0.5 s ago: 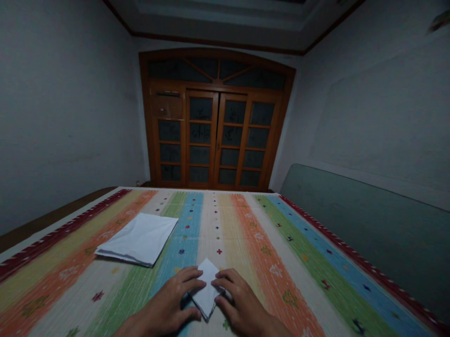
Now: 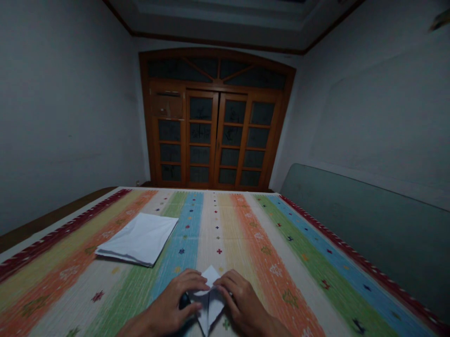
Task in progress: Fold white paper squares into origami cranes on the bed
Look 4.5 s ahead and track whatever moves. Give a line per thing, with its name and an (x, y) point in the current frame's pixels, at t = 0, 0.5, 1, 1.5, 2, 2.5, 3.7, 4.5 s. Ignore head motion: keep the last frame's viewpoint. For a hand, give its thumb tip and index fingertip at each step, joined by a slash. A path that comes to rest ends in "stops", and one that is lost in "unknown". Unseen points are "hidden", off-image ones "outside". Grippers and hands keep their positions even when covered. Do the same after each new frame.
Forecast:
left hand: (200, 305)/(208, 289) (199, 283)/(206, 280) (200, 274)/(200, 277) (203, 289)/(204, 285) (201, 290)/(208, 292) (196, 292)/(193, 285) (199, 294)/(200, 284) (199, 292)/(197, 295)
right hand: (220, 288)/(211, 290) (223, 285)/(213, 277) (223, 280)/(214, 273) (224, 281)/(220, 264) (224, 277)/(217, 269) (220, 297)/(213, 273) (219, 299)/(210, 276) (219, 295)/(210, 296)

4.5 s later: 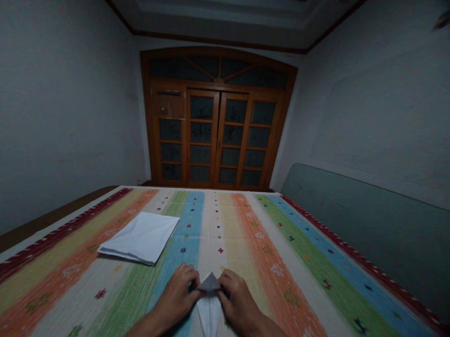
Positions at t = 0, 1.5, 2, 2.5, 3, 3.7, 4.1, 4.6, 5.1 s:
folded white origami paper: (209, 302) (210, 296) (209, 296) (212, 297) (210, 289) (207, 279) (212, 281) (206, 279) (209, 287)
left hand: (201, 291)/(198, 293) (197, 291)/(202, 298) (191, 309)/(207, 295) (200, 310)/(213, 289) (202, 302)/(206, 295) unknown
right hand: (221, 293)/(212, 295) (226, 313)/(207, 297) (215, 328)/(205, 315) outside/(209, 334) (225, 324)/(214, 305) (224, 306)/(213, 296) (224, 285)/(217, 284) (216, 289)/(214, 272) (221, 294)/(213, 293)

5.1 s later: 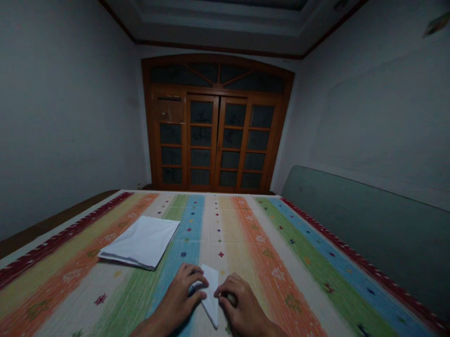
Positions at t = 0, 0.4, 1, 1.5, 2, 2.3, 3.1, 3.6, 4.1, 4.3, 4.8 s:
folded white origami paper: (210, 292) (211, 298) (208, 303) (209, 298) (209, 299) (211, 293) stops
left hand: (202, 294)/(207, 288) (206, 307)/(208, 296) (201, 291)/(208, 287) (198, 292)/(199, 283) (201, 293)/(200, 291) (205, 283)/(203, 278) (201, 279)/(205, 280) (199, 287)/(203, 272) (197, 290)/(203, 289) (191, 292)/(205, 293) (194, 307)/(206, 298)
right hand: (222, 299)/(214, 298) (225, 303)/(212, 293) (218, 301)/(213, 291) (225, 294)/(219, 277) (221, 300)/(219, 291) (217, 289)/(215, 281) (227, 289)/(216, 290) (224, 290)/(219, 271) (227, 290)/(217, 286) (230, 294)/(218, 294) (223, 296)/(216, 293)

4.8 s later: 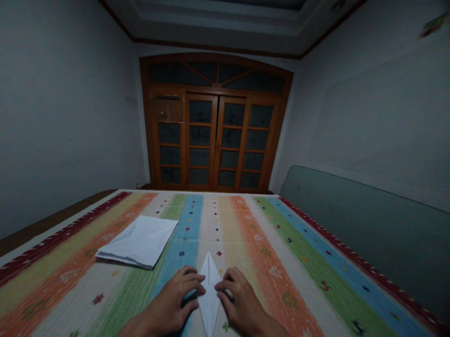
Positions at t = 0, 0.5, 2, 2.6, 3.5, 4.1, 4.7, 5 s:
left hand: (192, 305)/(204, 296) (204, 307)/(208, 298) (202, 289)/(205, 293) (202, 301)/(211, 297) (199, 283)/(200, 288) (193, 290)/(201, 281) (191, 286)/(198, 283) (194, 298)/(201, 295)
right hand: (221, 294)/(214, 292) (217, 309)/(212, 288) (222, 289)/(217, 292) (219, 299)/(215, 300) (230, 278)/(221, 273) (229, 279)/(221, 277) (233, 282)/(222, 276) (226, 300)/(216, 294)

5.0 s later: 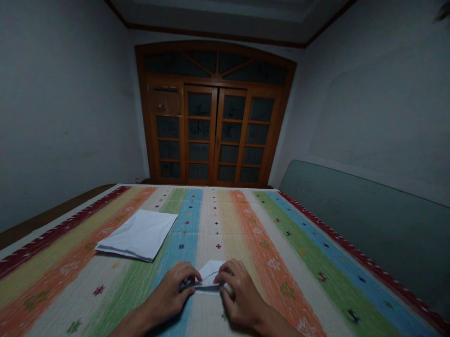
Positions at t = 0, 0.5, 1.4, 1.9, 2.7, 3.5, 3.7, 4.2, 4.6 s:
left hand: (193, 289)/(200, 286) (196, 283)/(198, 287) (199, 276)/(203, 272) (194, 281)/(204, 283) (195, 286)/(203, 285) (198, 280)/(207, 280) (199, 281)/(206, 282) (198, 284)/(201, 274) (200, 282)/(201, 284)
right hand: (225, 291)/(215, 285) (220, 284)/(216, 287) (223, 282)/(209, 261) (222, 281)/(208, 276) (219, 283)/(210, 282) (218, 272)/(214, 277) (218, 273)/(211, 275) (221, 279)/(217, 270) (224, 279)/(219, 256)

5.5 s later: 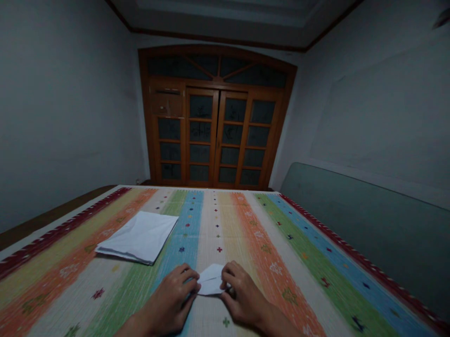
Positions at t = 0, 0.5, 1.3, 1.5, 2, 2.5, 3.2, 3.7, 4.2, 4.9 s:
left hand: (195, 290)/(201, 293) (200, 291)/(200, 297) (198, 291)/(202, 277) (198, 292)/(204, 280) (199, 289)/(203, 288) (196, 294)/(198, 291) (201, 291)/(202, 294) (204, 295)/(212, 293) (203, 288)/(207, 291) (197, 292)/(205, 296)
right hand: (224, 294)/(221, 291) (222, 287)/(223, 292) (222, 291)/(214, 266) (223, 291)/(214, 269) (221, 288)/(214, 282) (222, 287)/(214, 282) (221, 295)/(212, 291) (224, 293)/(214, 292) (225, 280)/(213, 279) (223, 288)/(214, 285)

